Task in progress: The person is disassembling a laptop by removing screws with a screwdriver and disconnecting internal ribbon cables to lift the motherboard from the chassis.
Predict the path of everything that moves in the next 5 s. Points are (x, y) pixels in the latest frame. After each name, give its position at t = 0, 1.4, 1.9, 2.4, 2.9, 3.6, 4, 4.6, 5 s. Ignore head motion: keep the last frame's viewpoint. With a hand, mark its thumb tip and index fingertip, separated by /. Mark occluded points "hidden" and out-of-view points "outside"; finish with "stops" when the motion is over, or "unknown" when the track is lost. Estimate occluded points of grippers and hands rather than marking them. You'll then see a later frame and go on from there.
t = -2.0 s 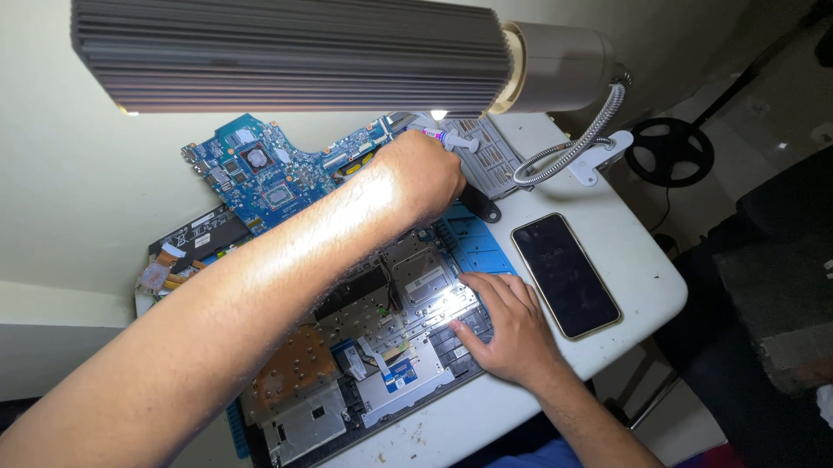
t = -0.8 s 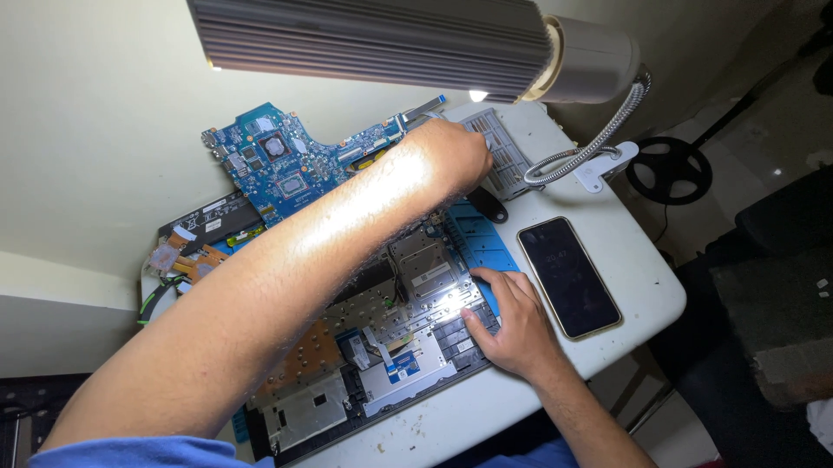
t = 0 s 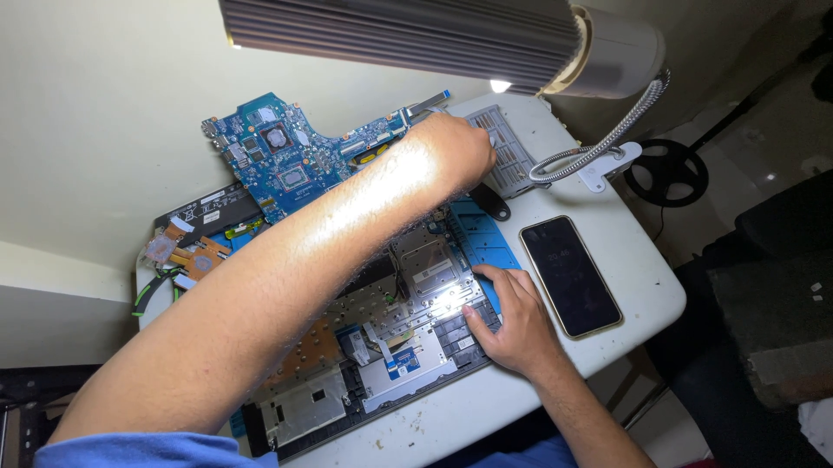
thin black-handled screwdriver: hidden (369, 370) (362, 388) (359, 391) (278, 403) (252, 390) (253, 393) (261, 392) (264, 390)
left hand: (469, 161)/(457, 166) (348, 385)/(346, 386) (352, 403)/(342, 403) (352, 406)/(341, 404) (273, 409)/(274, 410) (236, 429)/(236, 426) (234, 429)/(238, 426) (239, 427)/(241, 423) (243, 425)/(243, 422)
right hand: (467, 308)/(474, 270) (448, 329)/(442, 315) (413, 367)/(402, 358) (407, 368)/(394, 357) (465, 305)/(474, 283) (462, 269)/(458, 251) (466, 263)/(469, 263) (467, 265)/(465, 264) (463, 260)/(460, 256)

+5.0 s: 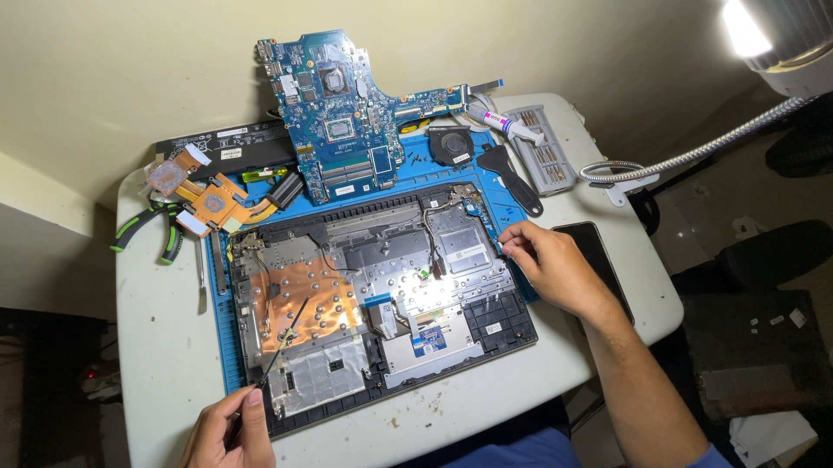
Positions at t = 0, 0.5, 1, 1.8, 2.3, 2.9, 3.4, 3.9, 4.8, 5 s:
right hand: (507, 248)/(503, 244) (485, 237)/(503, 230) (487, 233)/(501, 235) (480, 206)/(477, 190) (476, 208)/(478, 198) (476, 208)/(477, 199) (482, 206)/(467, 200) (470, 216)/(466, 188) (474, 223)/(463, 209) (479, 218)/(466, 210)

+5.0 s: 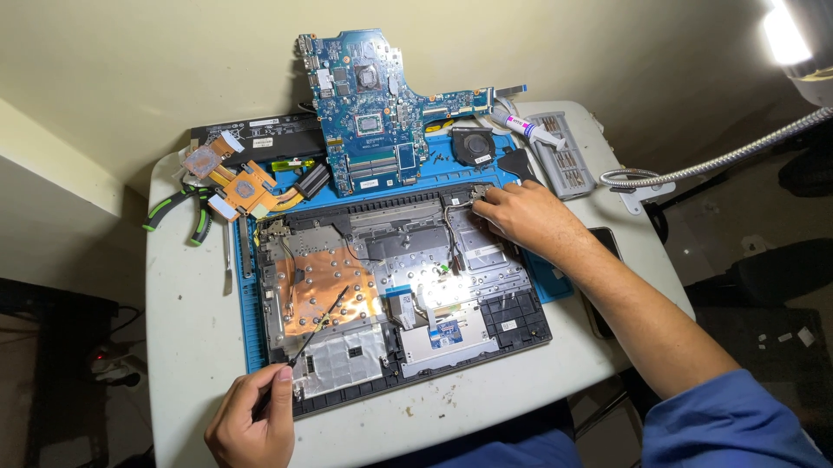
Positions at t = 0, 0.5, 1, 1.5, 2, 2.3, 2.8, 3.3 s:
thin black-handled screwdriver: (308, 342) (310, 341) (299, 342) (227, 365) (224, 362) (236, 364) (268, 356) (268, 356)
left hand: (282, 370)/(282, 367) (282, 370)/(283, 369) (278, 371)/(278, 369) (221, 396)/(220, 391) (223, 402)/(215, 389) (226, 402)/(224, 397) (459, 247)/(447, 229) (493, 211)/(481, 195)
right hand: (496, 218)/(485, 210) (489, 219)/(485, 208) (500, 219)/(465, 180) (496, 218)/(470, 180) (498, 217)/(496, 204) (530, 213)/(535, 199) (506, 231)/(516, 210) (533, 218)/(533, 208)

